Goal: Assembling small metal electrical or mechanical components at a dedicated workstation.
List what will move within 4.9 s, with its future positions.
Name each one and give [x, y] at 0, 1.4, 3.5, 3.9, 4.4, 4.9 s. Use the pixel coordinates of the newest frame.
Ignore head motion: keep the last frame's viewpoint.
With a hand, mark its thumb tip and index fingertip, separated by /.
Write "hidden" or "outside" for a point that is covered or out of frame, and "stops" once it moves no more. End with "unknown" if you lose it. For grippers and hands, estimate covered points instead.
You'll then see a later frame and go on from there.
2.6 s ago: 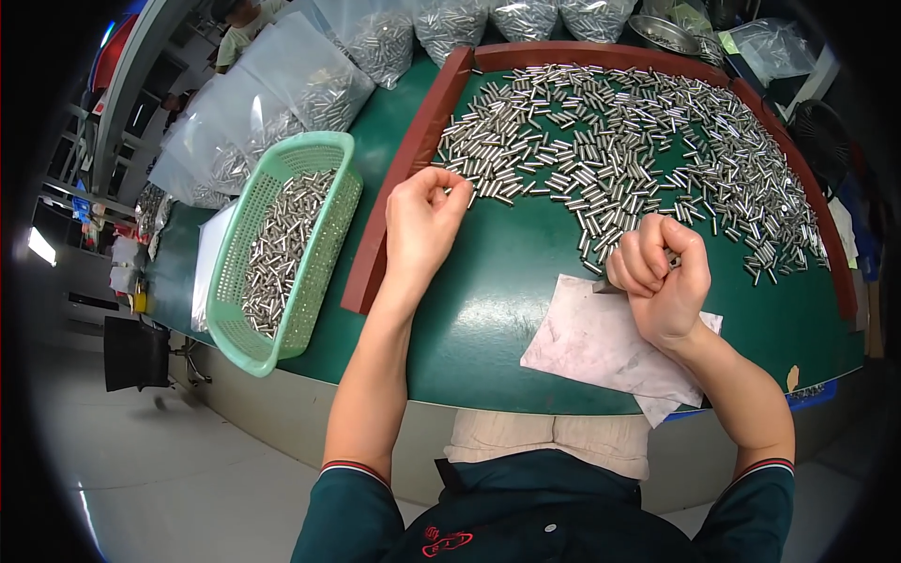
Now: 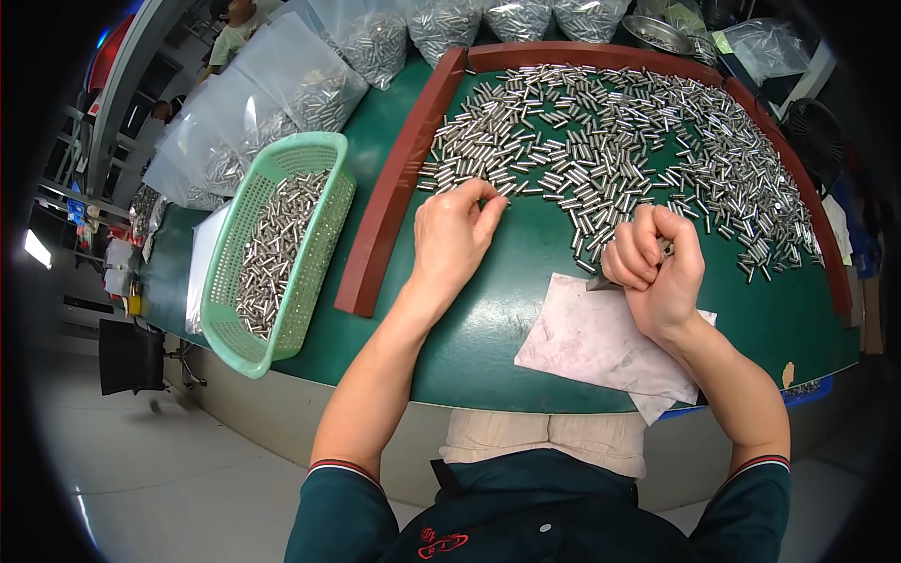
small steel sleeve: hidden [522, 202] [564, 285] [568, 284] [527, 214] hidden
left hand: [498, 205]/[483, 203] [513, 205]/[522, 198] [550, 290]/[543, 289] [552, 289]/[547, 289] [517, 214]/[525, 221] [421, 161]/[447, 193]
right hand: [654, 209]/[656, 258] [654, 205]/[656, 255] [646, 213]/[645, 269] [635, 221]/[633, 276] [650, 229]/[649, 281] [650, 220]/[648, 273]

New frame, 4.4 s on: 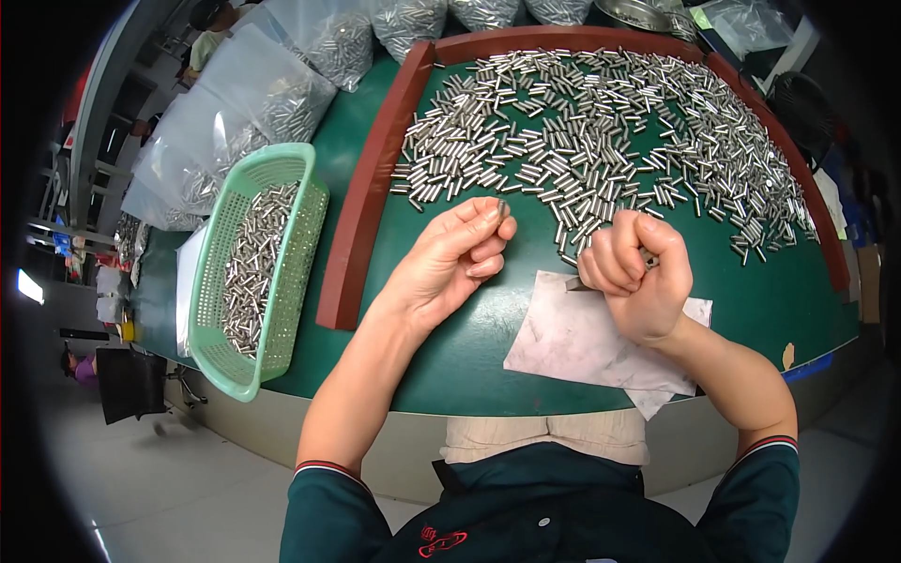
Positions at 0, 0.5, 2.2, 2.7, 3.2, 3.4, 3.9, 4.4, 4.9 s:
small steel sleeve: hidden hidden [503, 206] [502, 207] [505, 210] [507, 214] [542, 244] [549, 286] [549, 286]
handful of steel sleeves: hidden [405, 209] hidden hidden hidden hidden [497, 260] hidden hidden
left hand: [493, 210]/[503, 217] [390, 163]/[420, 193] [492, 206]/[508, 199] [497, 210]/[512, 201] [500, 212]/[512, 205] [507, 219]/[511, 211] [536, 250]/[533, 245] [541, 293]/[527, 288] [537, 291]/[525, 290]
right hand: [637, 217]/[638, 272] [636, 207]/[637, 264] [635, 196]/[641, 253] unknown

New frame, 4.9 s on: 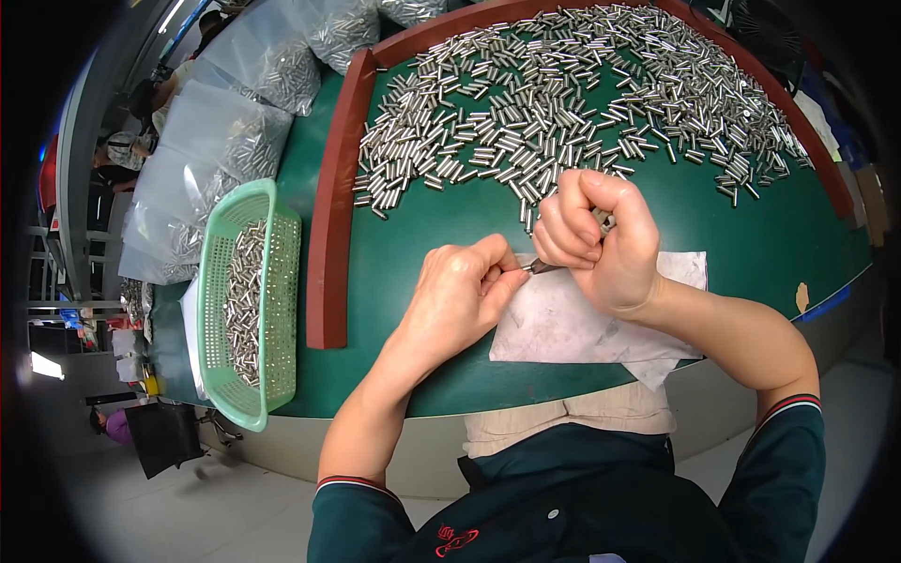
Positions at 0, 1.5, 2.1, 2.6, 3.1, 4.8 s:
small steel sleeve: hidden [449, 195] [460, 196] [450, 177] [453, 173] [527, 274]
left hand: [513, 275]/[501, 276] [440, 205]/[430, 196] [452, 203]/[443, 204] [449, 184]/[439, 173] [452, 183]/[442, 170] [515, 284]/[507, 280]

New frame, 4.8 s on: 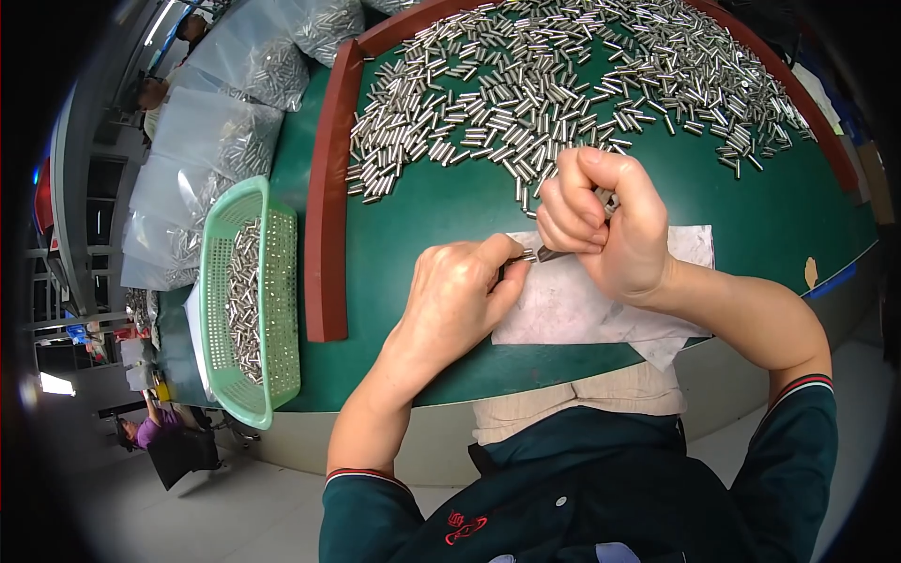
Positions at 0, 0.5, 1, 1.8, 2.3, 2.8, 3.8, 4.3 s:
small steel sleeve: [527, 255] [525, 254] [526, 252] [525, 253] [528, 254] [527, 254] [510, 240] [513, 248]

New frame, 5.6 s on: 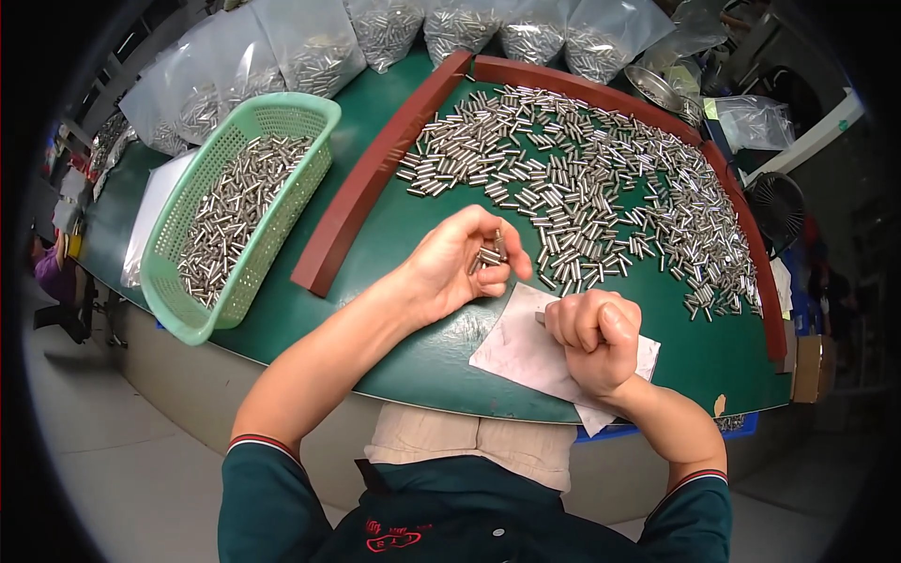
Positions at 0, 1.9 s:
handful of steel sleeves: [489, 258] [486, 236]
left hand: [500, 218]/[508, 249] [522, 241]/[520, 247]

